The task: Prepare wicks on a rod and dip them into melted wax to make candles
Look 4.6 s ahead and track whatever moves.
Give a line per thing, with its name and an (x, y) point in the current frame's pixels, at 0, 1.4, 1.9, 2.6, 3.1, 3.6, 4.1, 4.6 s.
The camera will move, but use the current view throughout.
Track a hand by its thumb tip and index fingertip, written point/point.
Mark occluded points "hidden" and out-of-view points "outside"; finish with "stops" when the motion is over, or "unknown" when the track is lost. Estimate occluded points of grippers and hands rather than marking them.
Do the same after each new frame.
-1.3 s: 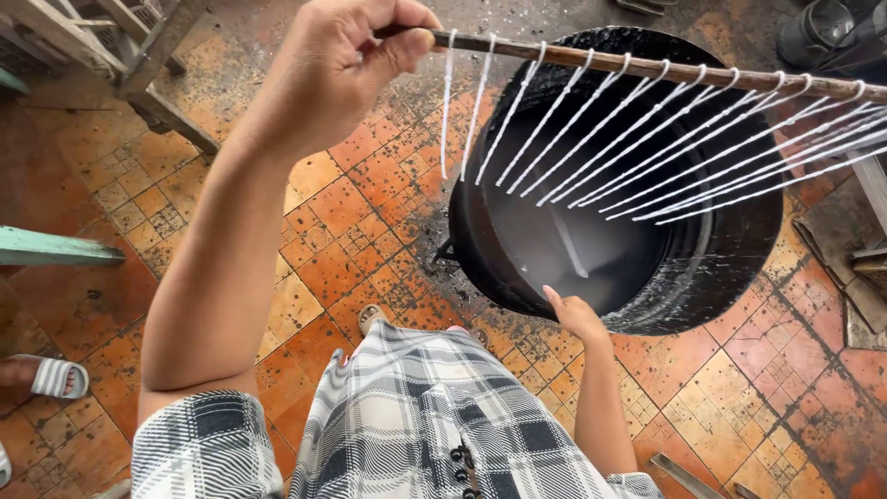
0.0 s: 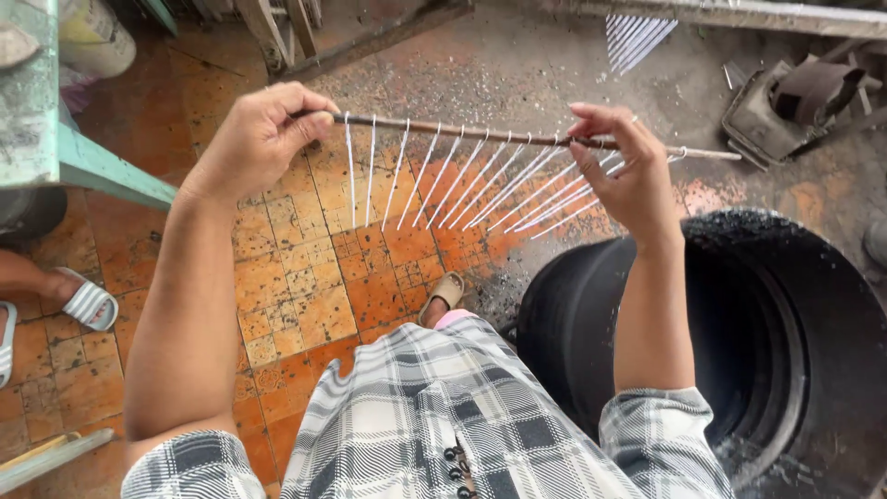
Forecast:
wooden rod with hanging white wicks: (520, 137) outside outside outside outside outside stops
left hand: (330, 122)/(336, 120) outside outside outside outside outside outside outside
right hand: (571, 148)/(575, 110) outside outside outside outside outside/(697, 1) outside outside

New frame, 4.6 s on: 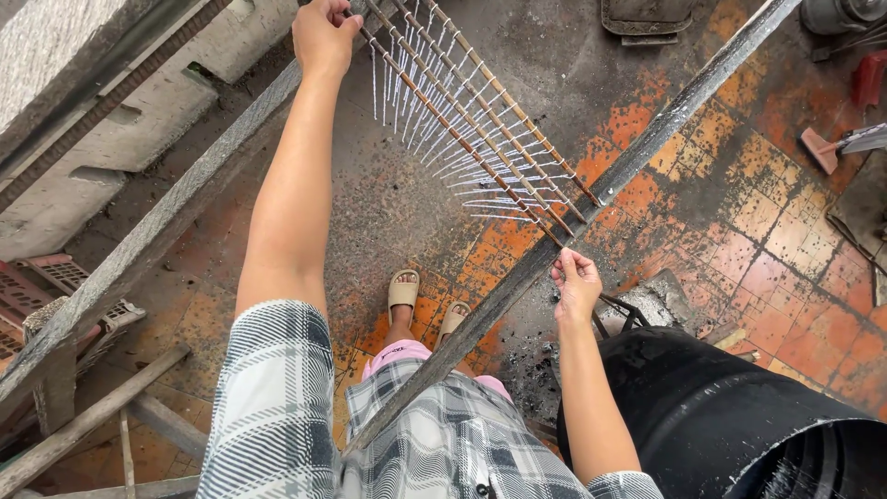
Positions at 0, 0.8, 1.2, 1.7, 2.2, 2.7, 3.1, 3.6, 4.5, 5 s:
left hand: (354, 17)/(349, 14) (332, 43)/(330, 28) (532, 286)/(535, 281) outside outside outside outside outside outside outside
right hand: (563, 253)/(568, 255) (578, 259)/(579, 263) (702, 378)/(657, 355) outside outside outside outside outside outside outside

